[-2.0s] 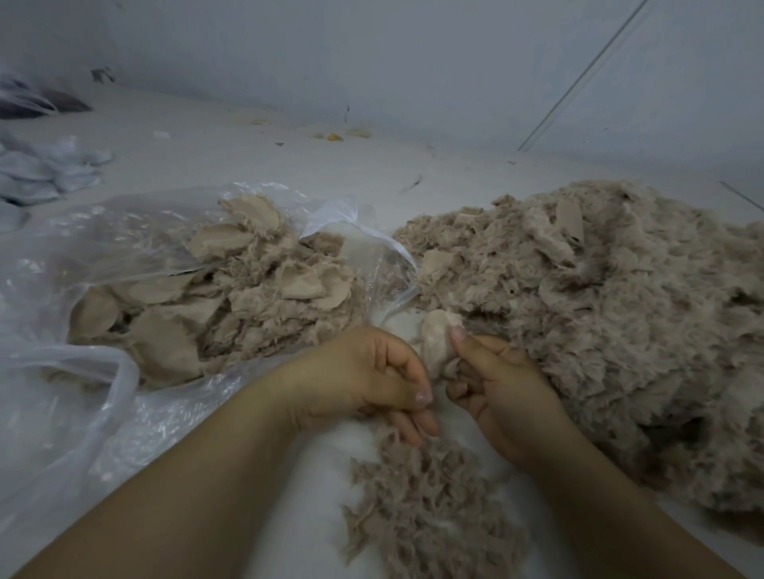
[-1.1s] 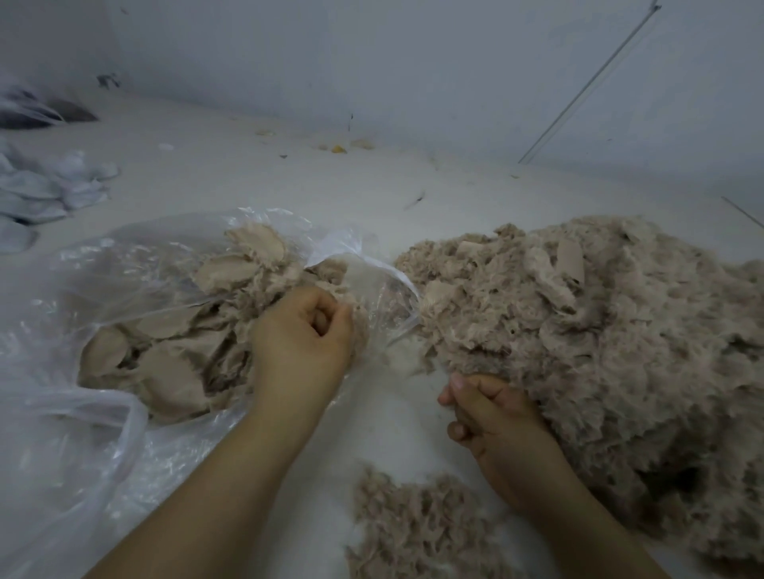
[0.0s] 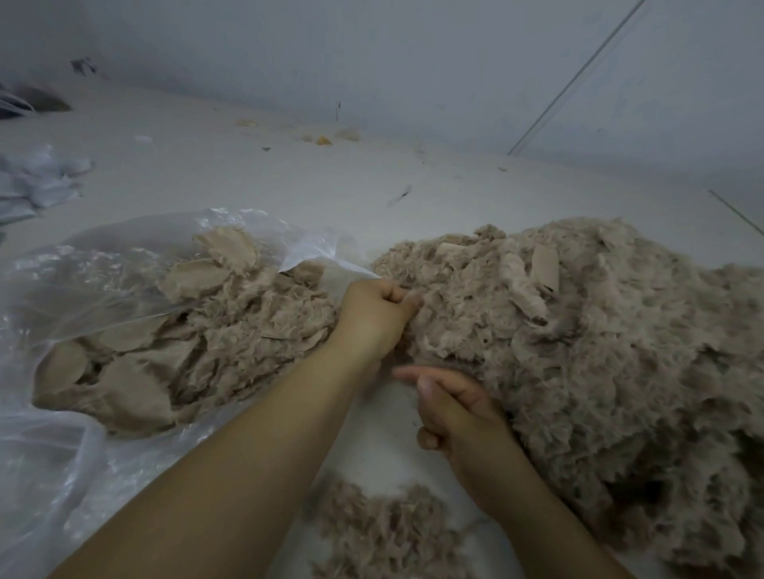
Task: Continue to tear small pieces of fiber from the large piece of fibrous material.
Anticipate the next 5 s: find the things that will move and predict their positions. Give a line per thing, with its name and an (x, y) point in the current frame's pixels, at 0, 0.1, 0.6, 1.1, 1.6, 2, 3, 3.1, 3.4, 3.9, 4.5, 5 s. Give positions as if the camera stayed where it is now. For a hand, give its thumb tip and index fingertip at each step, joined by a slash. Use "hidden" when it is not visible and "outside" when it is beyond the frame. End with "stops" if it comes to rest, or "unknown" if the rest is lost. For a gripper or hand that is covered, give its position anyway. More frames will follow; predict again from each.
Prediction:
beige furry fabric piece: (418, 304) (416, 315) (392, 346) (415, 376) (417, 394) (395, 354) (394, 353) (397, 354) (408, 360) (366, 340) (320, 318) (320, 318)
left hand: (415, 297)/(401, 312) (411, 305)/(402, 322) (363, 336)/(370, 356) (411, 356)/(413, 357) (418, 385)/(410, 381) (385, 345)/(388, 352) (369, 334)/(358, 338) (373, 334)/(358, 338) (397, 355)/(401, 358) (320, 347)/(327, 340) (396, 350)/(409, 357) (414, 350)/(386, 332)
right hand: (416, 370)/(395, 365) (421, 362)/(413, 322) (464, 335)/(434, 323) (424, 357)/(394, 357) (428, 351)/(415, 371) (433, 359)/(422, 369) (397, 383)/(397, 379) (396, 382)/(395, 375) (416, 357)/(405, 370) (421, 350)/(410, 371) (449, 334)/(424, 324) (447, 332)/(420, 329)

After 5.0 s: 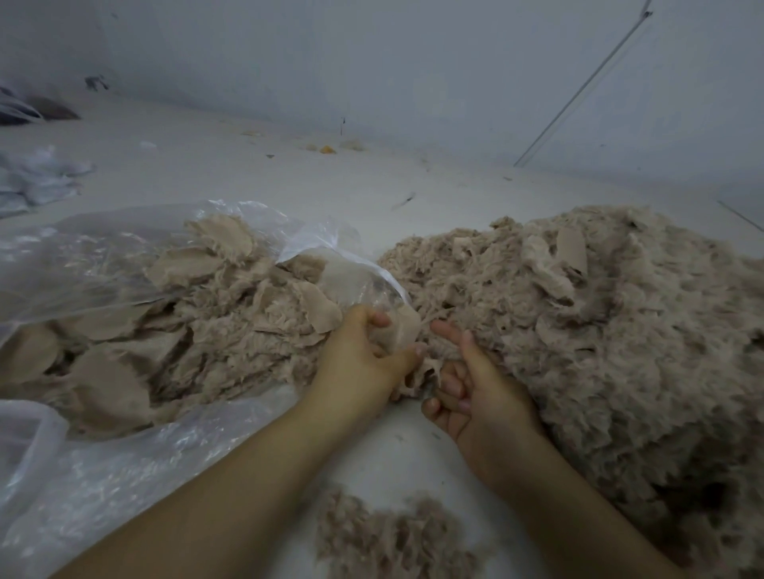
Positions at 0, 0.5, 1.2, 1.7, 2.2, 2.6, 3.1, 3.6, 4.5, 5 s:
beige furry fabric piece: (414, 358) (418, 368) (443, 367) (428, 361) (440, 368) (442, 396) (434, 393) (425, 397) (338, 264) (312, 296)
beige furry fabric piece: hidden hidden hidden hidden hidden hidden hidden hidden (385, 352) (403, 350)
left hand: (422, 346)/(391, 327) (399, 356)/(398, 350) (425, 374)/(429, 374) (456, 386)/(419, 333) (446, 384)/(439, 356) (437, 358)/(446, 359) (413, 341)/(429, 328) (418, 352)/(445, 337) (303, 271)/(325, 263) (386, 359)/(394, 333)
right hand: (459, 327)/(428, 323) (454, 331)/(422, 356) (447, 338)/(417, 362) (445, 341)/(411, 349) (471, 330)/(435, 376) (446, 340)/(410, 348) (439, 347)/(408, 349) (430, 362)/(406, 366) (437, 346)/(410, 361) (437, 347)/(410, 353)

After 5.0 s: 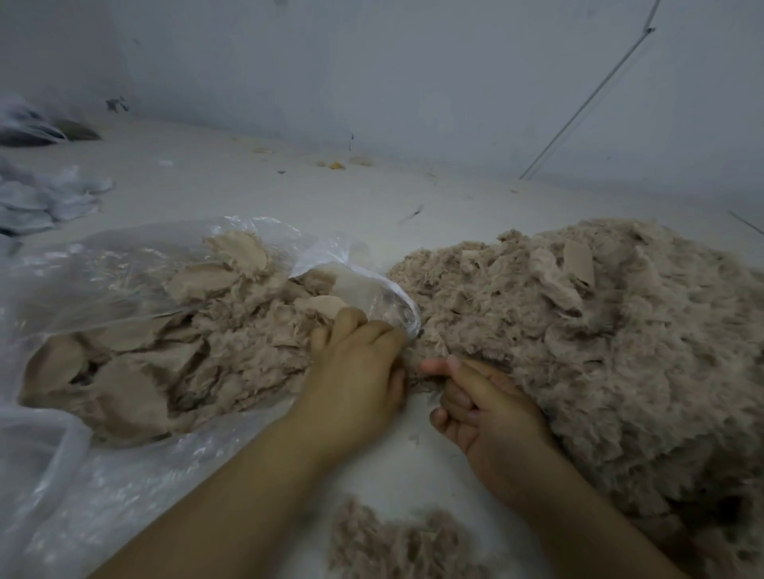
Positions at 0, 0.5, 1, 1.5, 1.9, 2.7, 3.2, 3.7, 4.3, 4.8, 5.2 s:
beige furry fabric piece: (412, 362) (429, 355) (440, 375) (435, 365) (426, 372) (368, 320) (327, 315) stops
beige furry fabric piece: hidden hidden hidden hidden hidden hidden hidden (444, 367) (427, 372) (428, 375) (437, 375)
left hand: (395, 370)/(403, 345) (423, 350)/(418, 364) (404, 372)/(434, 371) (408, 353)/(426, 344) (397, 351)/(424, 346) (342, 333)/(360, 312) (405, 377)/(410, 359) (425, 360)/(438, 383) (404, 338)/(416, 376) (368, 328)/(393, 341) (415, 351)/(409, 373)
right hand: (446, 358)/(419, 364) (442, 358)/(433, 362) (436, 357)/(418, 369) (442, 356)/(436, 376) (426, 378)/(422, 382) (446, 358)/(423, 378) (463, 346)/(423, 365) (452, 351)/(426, 352) (425, 377)/(412, 377) (433, 364)/(426, 367) (436, 359)/(415, 362)

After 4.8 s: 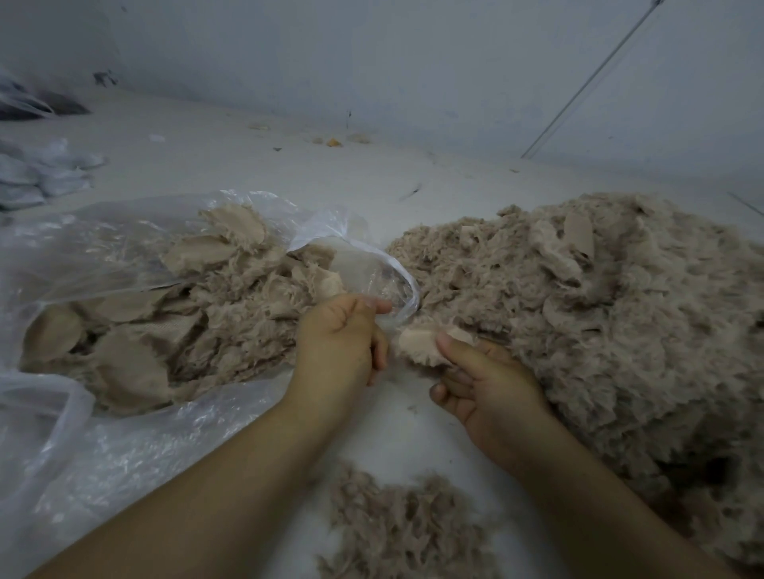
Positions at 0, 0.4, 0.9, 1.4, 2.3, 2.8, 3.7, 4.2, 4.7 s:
beige furry fabric piece: (427, 346) (436, 345) (373, 315) (315, 287) stops
beige furry fabric piece: hidden hidden hidden hidden (423, 343) (426, 348) (409, 324) (402, 330) (418, 330)
left hand: (368, 300)/(392, 313) (414, 323)/(408, 344) (347, 289)/(373, 279) (400, 340)/(412, 337) (411, 320)/(416, 327) (412, 337)/(416, 340) (389, 303)/(395, 312) (395, 319)/(398, 325) (394, 321)/(399, 331)
right hand: (432, 336)/(425, 339) (435, 331)/(414, 335) (458, 317)/(427, 356) (459, 315)/(444, 368) (457, 319)/(435, 317) (470, 314)/(450, 349) (444, 324)/(440, 333) (425, 345)/(423, 346) (432, 340)/(430, 348)

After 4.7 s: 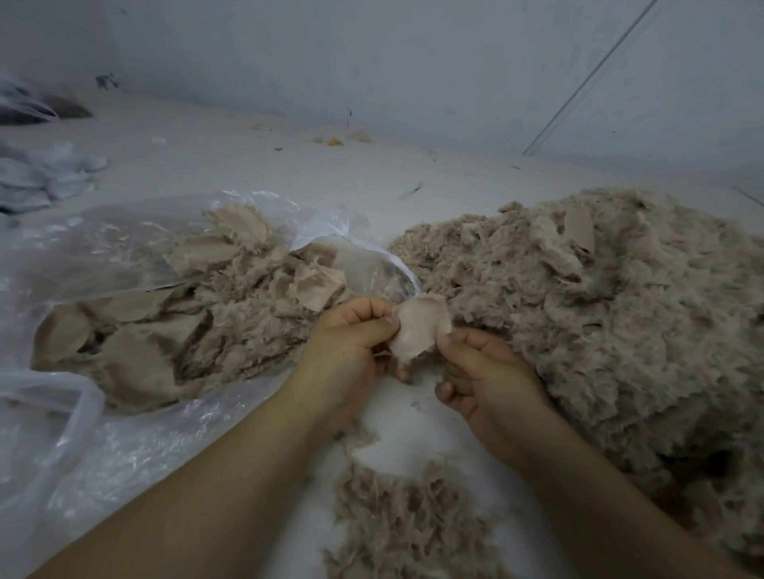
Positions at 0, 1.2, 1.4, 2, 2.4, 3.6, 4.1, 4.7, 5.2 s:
beige furry fabric piece: (420, 326) (339, 289) (327, 283) (327, 283) (327, 283) (327, 283) hidden hidden hidden
beige furry fabric piece: hidden hidden hidden (417, 314) (424, 337) (421, 317) (374, 300) (325, 282) (325, 282)
left hand: (397, 318)/(401, 328) (377, 302)/(372, 312) (432, 321)/(427, 327) (406, 320)/(397, 324) (407, 321)/(413, 334) (403, 302)/(410, 317) (316, 309)/(313, 311) (415, 344)/(451, 300) (413, 321)/(430, 318)
right hand: (434, 336)/(432, 345) (475, 306)/(452, 344) (494, 306)/(445, 326) (457, 311)/(447, 335) (440, 325)/(420, 335) (427, 348)/(416, 361) (416, 371)/(406, 370) (435, 343)/(432, 355) (445, 323)/(450, 334)

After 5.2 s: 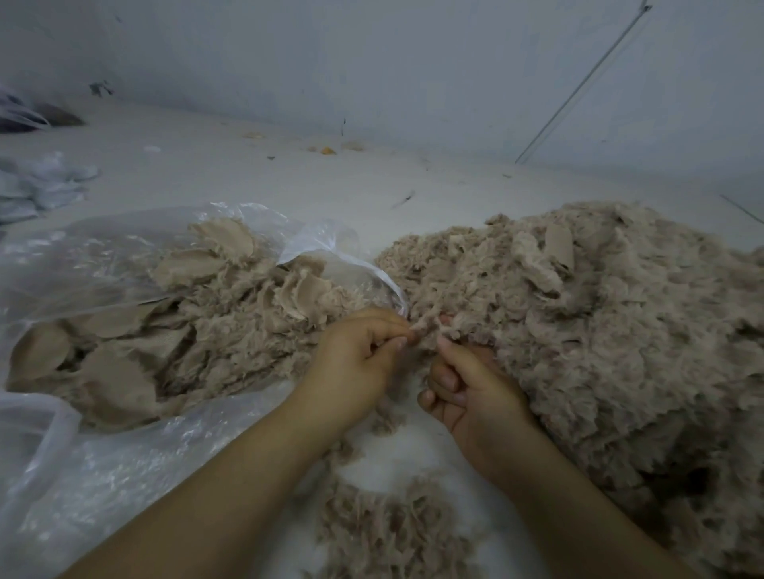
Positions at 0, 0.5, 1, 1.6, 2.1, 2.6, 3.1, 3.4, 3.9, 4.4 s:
beige furry fabric piece: (559, 246) (559, 246) (559, 246) (559, 246) (490, 268) (405, 344) (415, 356) (402, 334) (405, 344) (411, 353)
curled beige furry fabric piece: (536, 265) (536, 265) (540, 268) (491, 286) hidden hidden hidden hidden hidden hidden
left hand: (398, 335)/(415, 332) (401, 343)/(408, 353) (512, 273)/(554, 248) (432, 294)/(457, 281) (465, 274)/(494, 272) (397, 344)/(401, 370) (417, 329)/(410, 366) (378, 345)/(375, 366) (422, 353)/(406, 354) (378, 340)/(382, 367)
right hand: (431, 337)/(435, 348) (439, 331)/(443, 361) (455, 336)/(438, 351) (475, 314)/(439, 335) (478, 323)/(434, 351) (475, 320)/(436, 298) (424, 346)/(416, 347) (446, 328)/(426, 359) (427, 341)/(403, 357) (426, 356)/(415, 364)

